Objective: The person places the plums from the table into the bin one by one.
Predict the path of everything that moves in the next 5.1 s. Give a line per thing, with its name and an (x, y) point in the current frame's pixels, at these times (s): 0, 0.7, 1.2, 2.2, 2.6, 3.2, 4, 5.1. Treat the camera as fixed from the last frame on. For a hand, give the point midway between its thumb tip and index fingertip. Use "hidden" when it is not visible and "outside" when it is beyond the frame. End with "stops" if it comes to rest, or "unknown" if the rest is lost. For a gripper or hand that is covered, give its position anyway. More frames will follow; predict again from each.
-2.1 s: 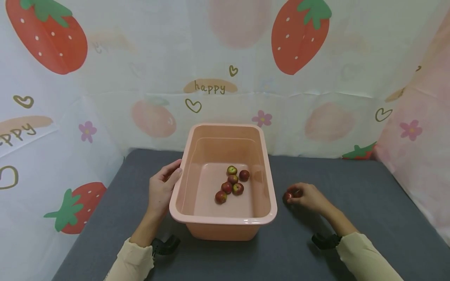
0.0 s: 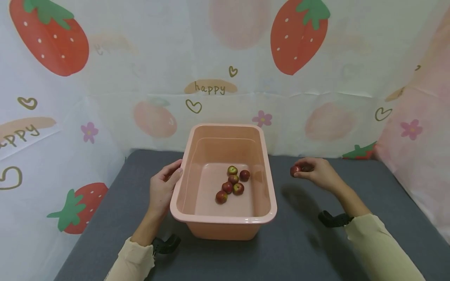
small red plum: (295, 171) (287, 147) (281, 138) (258, 128) (247, 128) (234, 132) (219, 142) (223, 154)
right hand: (287, 168) (280, 146) (274, 138) (252, 130) (242, 128) (230, 133) (215, 143) (218, 157)

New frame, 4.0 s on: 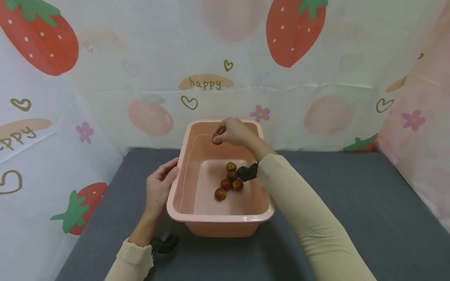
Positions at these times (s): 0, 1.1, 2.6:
small red plum: (217, 138) (221, 151) (222, 174)
right hand: (212, 140) (216, 154) unknown

